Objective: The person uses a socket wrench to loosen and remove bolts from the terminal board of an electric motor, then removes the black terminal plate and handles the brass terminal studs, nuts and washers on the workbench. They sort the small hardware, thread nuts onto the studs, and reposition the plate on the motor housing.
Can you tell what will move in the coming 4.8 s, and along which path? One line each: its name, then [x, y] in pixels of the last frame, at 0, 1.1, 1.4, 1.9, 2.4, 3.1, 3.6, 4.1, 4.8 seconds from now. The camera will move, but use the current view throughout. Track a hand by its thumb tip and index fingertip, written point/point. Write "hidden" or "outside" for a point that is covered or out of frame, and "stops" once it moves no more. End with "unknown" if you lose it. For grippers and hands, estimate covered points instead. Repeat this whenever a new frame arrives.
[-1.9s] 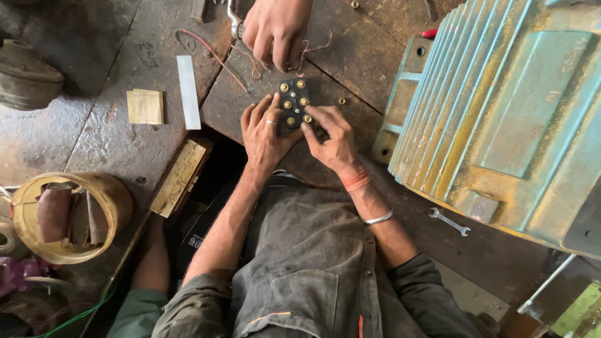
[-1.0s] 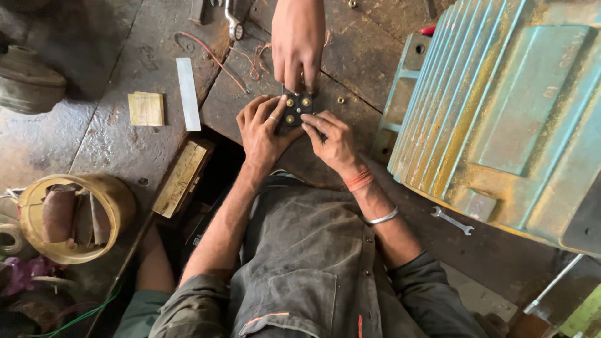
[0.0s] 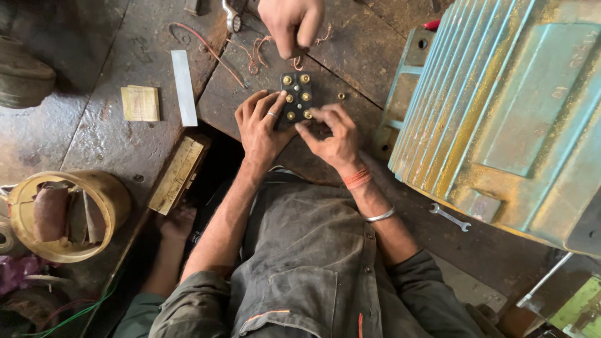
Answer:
small brass nut: [341, 96] [341, 96] [341, 96] [325, 94] [307, 92] stops
right hand: [295, 118]/[316, 118] [297, 114]/[314, 112] [297, 114]/[319, 120] [327, 86]/[339, 78] [305, 93]/[304, 85] [300, 85]/[305, 78] [304, 91]/[302, 84] [308, 94]/[309, 88] [300, 98]/[317, 96]

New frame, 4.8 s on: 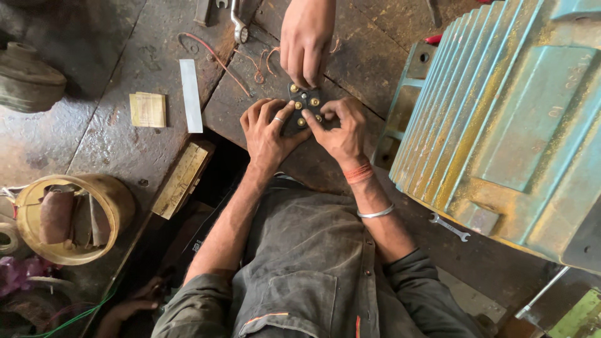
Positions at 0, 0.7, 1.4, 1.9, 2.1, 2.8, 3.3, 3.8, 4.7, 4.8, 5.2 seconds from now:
black terminal block with brass studs: [306, 105] [308, 107] [308, 109] [305, 108] [305, 108] [306, 98] [316, 101] [320, 101] [321, 107] stops
left hand: [310, 129]/[295, 102] [308, 132]/[296, 106] [312, 132]/[295, 105] [302, 116]/[293, 106] [292, 115]/[292, 105] [304, 117]/[297, 104] [304, 112]/[301, 101] [314, 106]/[305, 97] [299, 114]/[297, 100] [298, 119]/[297, 97] [313, 131]/[308, 89]
right hand: [303, 108]/[320, 106] [307, 107]/[318, 98] [309, 114]/[332, 92] [317, 131]/[332, 107] [313, 127]/[323, 116] [308, 127]/[306, 116] [323, 128]/[320, 118] [323, 132]/[323, 123] [307, 128]/[323, 118] [312, 127]/[323, 118] [327, 119]/[343, 104]

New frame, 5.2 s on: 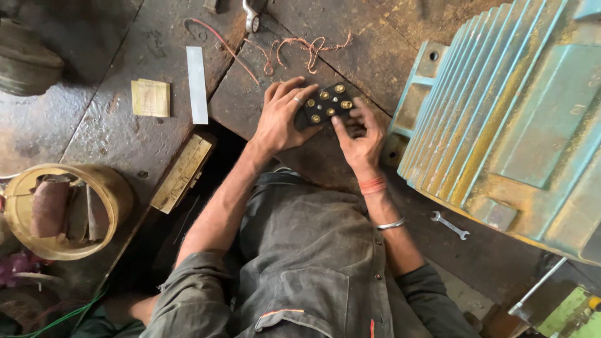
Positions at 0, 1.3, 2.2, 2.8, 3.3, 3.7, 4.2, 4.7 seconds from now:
black terminal block with brass studs: [328, 104] [356, 213] [376, 208] [404, 215] [395, 207] [398, 212] [403, 223] [409, 234]
left hand: [318, 128]/[316, 84] [337, 242]/[348, 196] [352, 234]/[364, 183] [366, 236]/[379, 168] [363, 228]/[381, 157] [362, 233]/[383, 159] [363, 244]/[375, 170] [400, 265]/[421, 181]
right hand: [334, 116]/[351, 101] [374, 228]/[396, 209] [386, 227]/[415, 219] [418, 251]/[460, 241] [411, 241]/[444, 224] [411, 251]/[449, 251] [420, 267]/[467, 236] [429, 229]/[435, 213]

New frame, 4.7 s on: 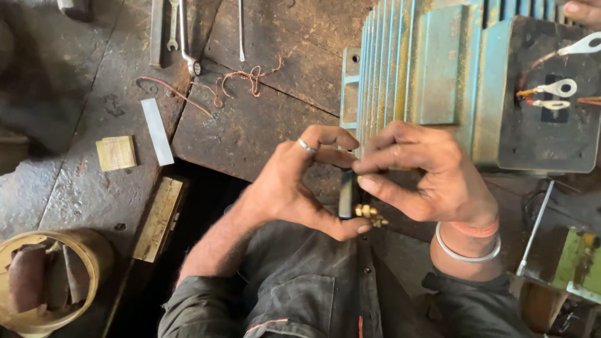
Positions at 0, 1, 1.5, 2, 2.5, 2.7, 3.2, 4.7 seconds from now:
black terminal block with brass studs: [353, 192] [348, 184] [347, 180] [354, 185] [344, 179] [344, 180] [344, 184] [478, 230]
left hand: [358, 224]/[344, 142] [331, 145]/[337, 147] [325, 140]/[335, 147] [334, 151]/[338, 153] [321, 143]/[328, 149] [320, 147]/[328, 153] [317, 144]/[342, 153] [413, 170]/[404, 121]
right hand: [369, 183]/[367, 168] [409, 145]/[397, 123] [411, 168]/[406, 145] [383, 196]/[390, 165] [371, 196]/[381, 168] [369, 196]/[385, 169] [391, 207]/[400, 184] [451, 215]/[496, 222]

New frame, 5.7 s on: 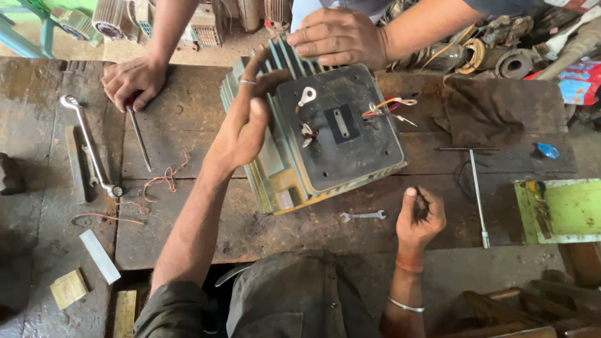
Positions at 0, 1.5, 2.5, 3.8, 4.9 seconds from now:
left hand: [269, 106]/[265, 53] [308, 98]/[281, 83] [304, 101]/[268, 105] [300, 129]/[286, 102] [301, 130]/[278, 91]
right hand: [411, 191]/[416, 191] [414, 188]/[416, 187] [346, 93]/[338, 75] [410, 125]/[388, 108] [384, 153]/[394, 155]

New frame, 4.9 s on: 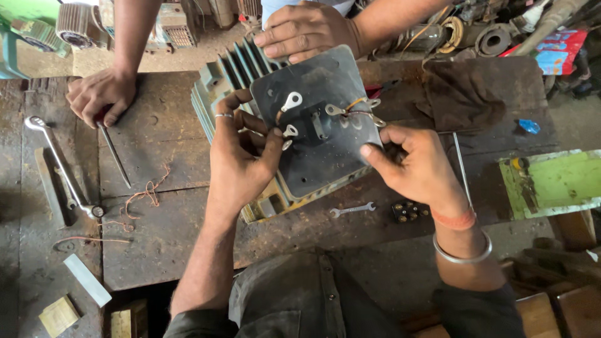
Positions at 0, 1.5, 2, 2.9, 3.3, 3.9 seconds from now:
black square rubber gasket plate: [318, 122] [317, 108] [313, 116] [321, 116] [326, 117] [305, 118]
left hand: [277, 133]/[248, 95] [307, 149]/[320, 140] [275, 158]/[264, 123] [263, 146]/[280, 132] [280, 144]/[282, 131] [287, 144]/[274, 132]
right hand: [365, 149]/[375, 150] [376, 123]/[360, 120] [360, 130]/[355, 107] [361, 125]/[350, 107] [357, 119]/[350, 108] [290, 122]/[288, 106]

